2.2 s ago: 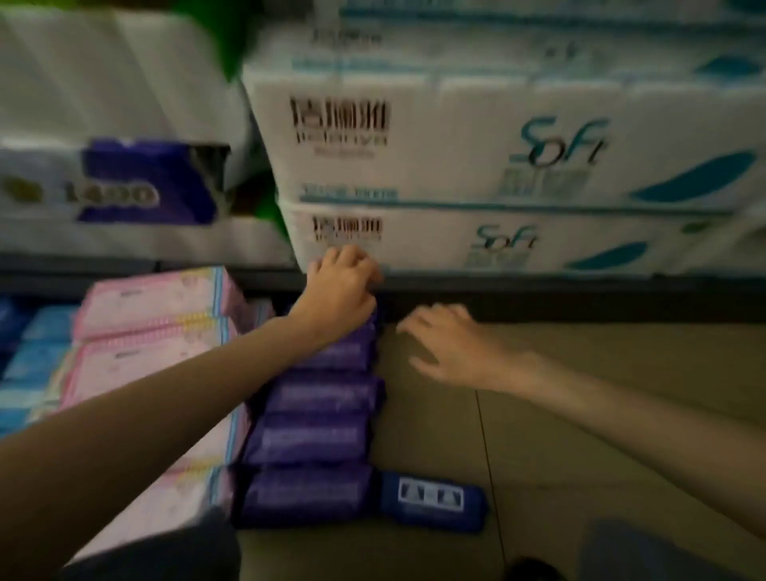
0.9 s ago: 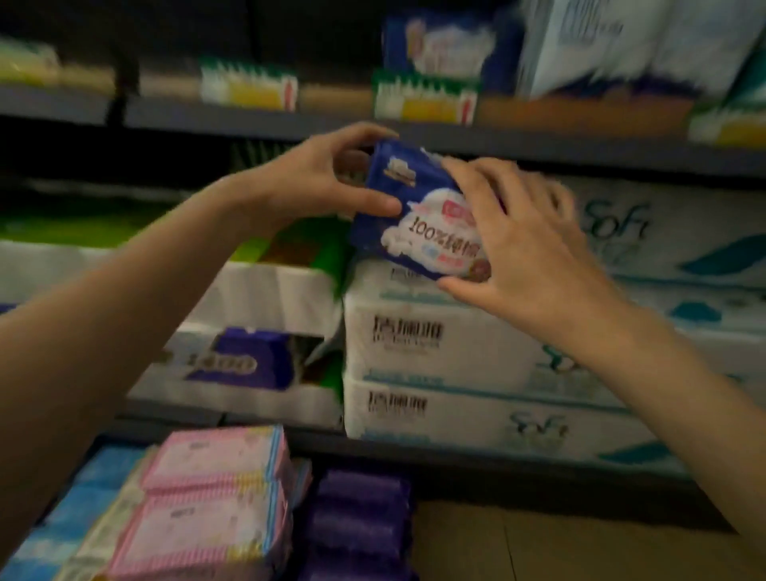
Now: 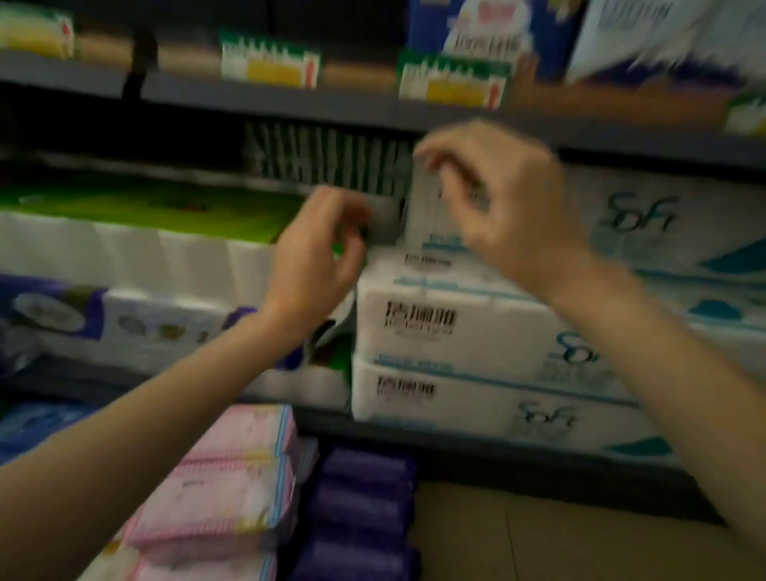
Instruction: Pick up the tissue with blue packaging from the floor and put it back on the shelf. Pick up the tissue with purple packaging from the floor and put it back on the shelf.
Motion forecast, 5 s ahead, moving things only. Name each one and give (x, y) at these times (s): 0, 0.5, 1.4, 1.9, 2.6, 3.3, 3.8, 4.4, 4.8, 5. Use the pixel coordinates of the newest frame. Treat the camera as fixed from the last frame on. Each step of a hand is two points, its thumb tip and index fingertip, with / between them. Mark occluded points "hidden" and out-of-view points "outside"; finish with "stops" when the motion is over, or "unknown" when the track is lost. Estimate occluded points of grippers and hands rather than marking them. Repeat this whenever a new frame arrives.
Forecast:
purple tissue pack: (369, 467) (369, 467) (369, 467) (433, 489) (456, 380) outside outside outside outside outside
purple tissue pack: (363, 508) (363, 508) (362, 518) (374, 524) (341, 399) outside outside (294, 40) (314, 49) (302, 49)
left hand: (356, 228)/(366, 216) (323, 503)/(346, 473) (347, 522)/(372, 480) (366, 537)/(383, 487) (327, 394)/(369, 367) outside outside (285, 25)/outside (308, 32)/outside (293, 29)/outside
right hand: (443, 165)/(419, 150) (412, 526)/(390, 485) (385, 489)/(395, 453) (456, 538)/(450, 489) (433, 389)/(434, 350) outside outside (410, 19)/outside outside outside

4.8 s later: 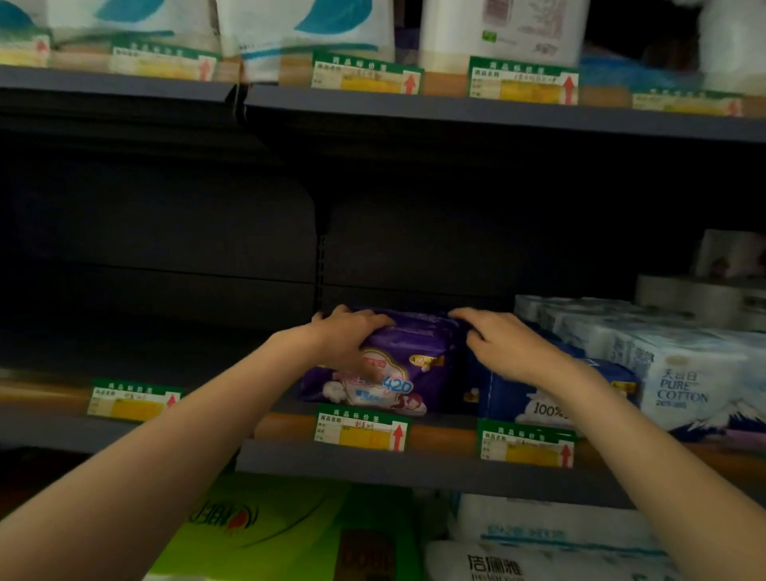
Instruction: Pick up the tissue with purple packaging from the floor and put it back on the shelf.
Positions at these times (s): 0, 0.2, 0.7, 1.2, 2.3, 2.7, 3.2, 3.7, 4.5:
blue tissue pack: (554, 395) (554, 395) (554, 395) (554, 395) (529, 386) (542, 405) stops
purple tissue pack: (429, 333) (409, 321) (404, 312) (399, 305) (394, 308) hidden hidden hidden hidden
purple tissue pack: (376, 367) (364, 365) (379, 358) (385, 340) (391, 350) stops
left hand: (382, 376)/(395, 316) (369, 373)/(382, 315) (389, 369)/(390, 308) (339, 351)/(357, 310) (452, 387)/(462, 366) (447, 447)/(459, 406) outside outside outside
right hand: (464, 328)/(440, 310) (443, 341)/(413, 317) (418, 341)/(410, 298) (409, 348)/(419, 309) (489, 400)/(483, 338) (537, 457)/(538, 406) outside outside outside

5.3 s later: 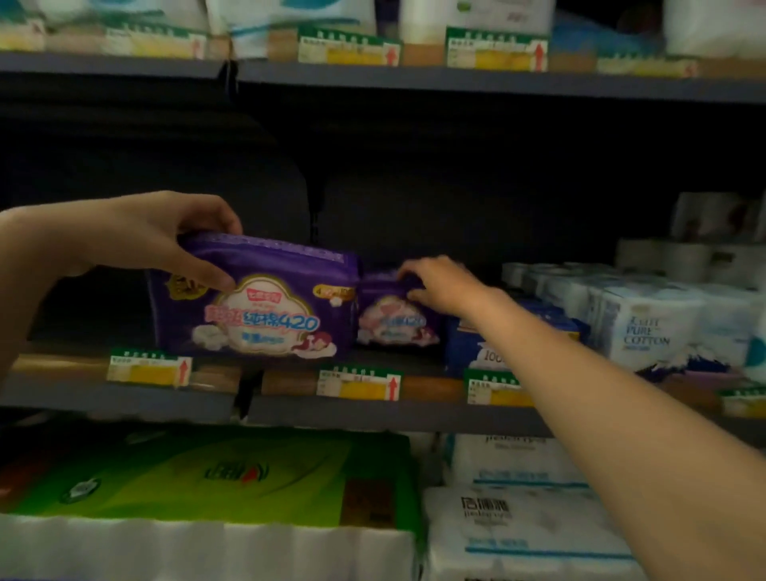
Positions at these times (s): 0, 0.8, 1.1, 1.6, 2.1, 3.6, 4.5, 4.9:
blue tissue pack: (503, 341) (503, 341) (503, 341) (503, 341) (503, 341) (503, 341) (503, 341) (524, 338)
purple tissue pack: (393, 313) (399, 282) (399, 282) hidden hidden hidden hidden hidden
purple tissue pack: (255, 300) (394, 327) (397, 331) hidden hidden hidden (385, 283) (385, 283)
purple tissue pack: outside outside outside outside outside (359, 316) (389, 336) (389, 337)
left hand: (235, 301)/(249, 249) (383, 314)/(386, 276) (380, 320)/(383, 284) outside outside (308, 319)/(306, 243) (366, 335)/(378, 279) (423, 342)/(442, 289)
right hand: (404, 292)/(392, 272) (420, 336)/(420, 288) (425, 329)/(422, 292) outside outside (378, 323)/(364, 259) (414, 322)/(406, 285) (488, 346)/(489, 303)

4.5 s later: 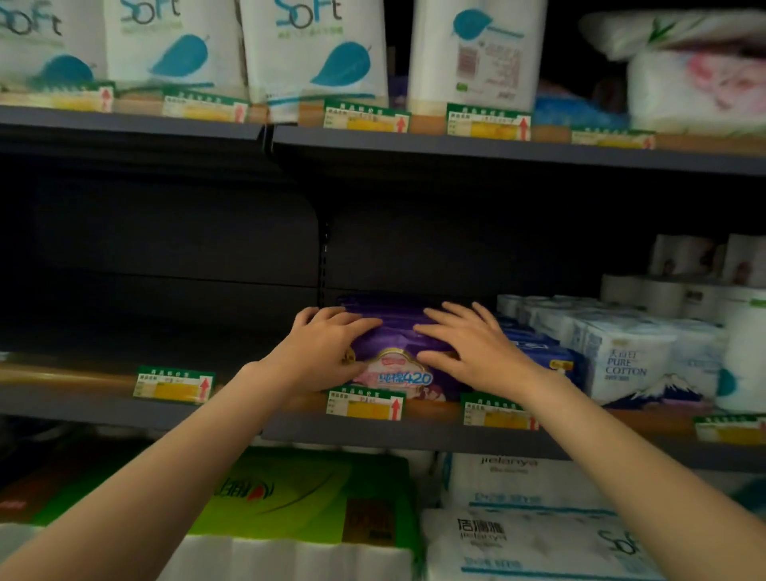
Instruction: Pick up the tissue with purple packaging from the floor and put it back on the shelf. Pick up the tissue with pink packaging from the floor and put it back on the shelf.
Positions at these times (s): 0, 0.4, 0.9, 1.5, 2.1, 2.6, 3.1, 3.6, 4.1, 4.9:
blue tissue pack: (536, 364) (515, 365) (509, 371) (517, 373) stops
purple tissue pack: (393, 361) (392, 360) (391, 362) (438, 374) stops
pink tissue pack: outside outside outside outside outside outside outside (271, 352) (250, 325) (258, 290)
pink tissue pack: outside outside outside outside outside outside outside (16, 416) (60, 284) (250, 338)
left hand: (373, 359)/(385, 309) (424, 367)/(441, 319) (421, 381)/(444, 331) (360, 459)/(382, 425) outside outside outside outside/(8, 330) (31, 265)/(38, 235) (224, 320)/(244, 288)
right hand: (416, 348)/(409, 314) (483, 372)/(484, 333) (516, 368)/(484, 345) (434, 504)/(408, 472) outside outside outside (257, 310)/(262, 290) (253, 305)/(265, 288) (279, 332)/(270, 302)

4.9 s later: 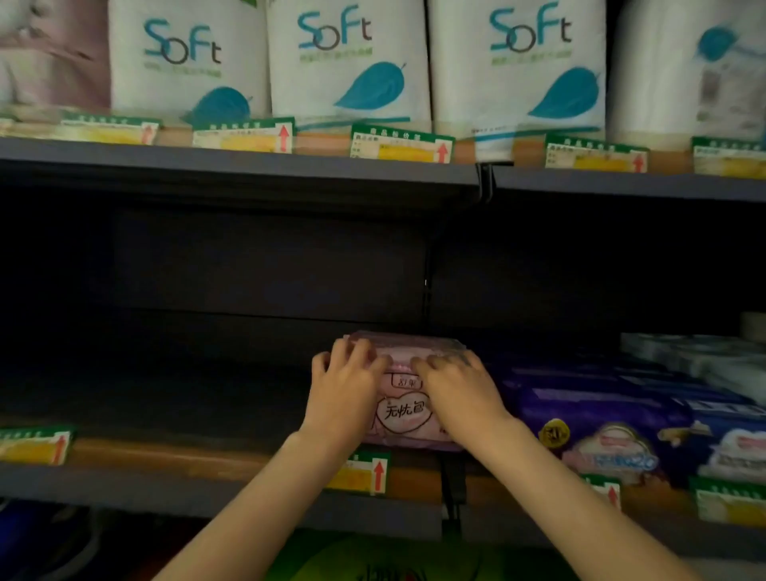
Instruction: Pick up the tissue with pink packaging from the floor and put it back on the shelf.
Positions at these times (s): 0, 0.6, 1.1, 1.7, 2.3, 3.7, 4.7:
pink tissue pack: (401, 400) (402, 380) (393, 378) (405, 383) (407, 380) hidden hidden
left hand: (374, 380)/(390, 341) (355, 375)/(363, 336) (351, 371)/(368, 330) (343, 389)/(359, 336) (368, 335)/(356, 327) outside outside
right hand: (430, 391)/(411, 354) (437, 365)/(407, 345) (415, 355)/(402, 344) (434, 380)/(406, 340) (411, 363)/(386, 336) outside outside

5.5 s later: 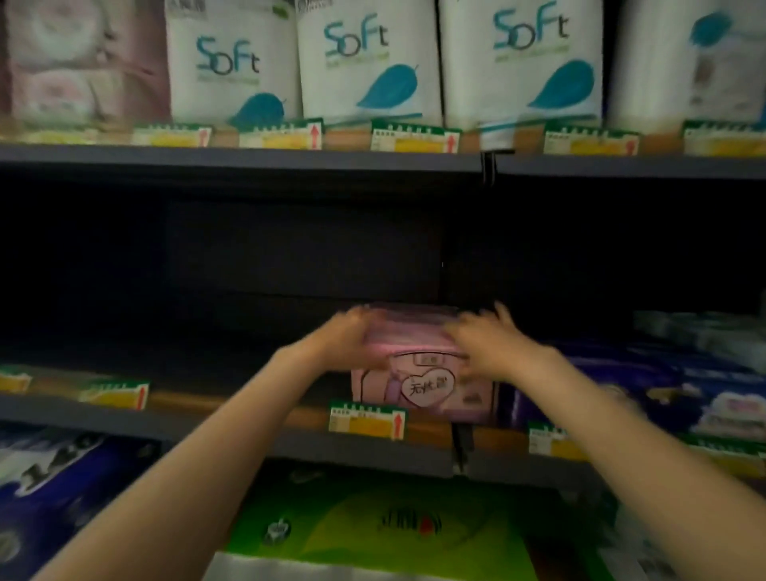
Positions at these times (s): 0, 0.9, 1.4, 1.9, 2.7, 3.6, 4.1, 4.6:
pink tissue pack: (424, 377) (432, 374) (430, 373) (439, 402) stops
pink tissue pack: outside outside outside outside outside outside outside (289, 421)
pink tissue pack: outside outside outside outside outside outside outside (470, 367)
left hand: (390, 366)/(391, 312) (397, 315)/(396, 315) (399, 311)/(398, 315) (420, 580)/(427, 539) outside outside outside/(246, 574) (205, 386)/(219, 300)
right hand: (453, 377)/(437, 323) (402, 385)/(386, 321) (400, 384)/(407, 329) (455, 578)/(437, 532) outside outside outside (498, 385)/(478, 312)

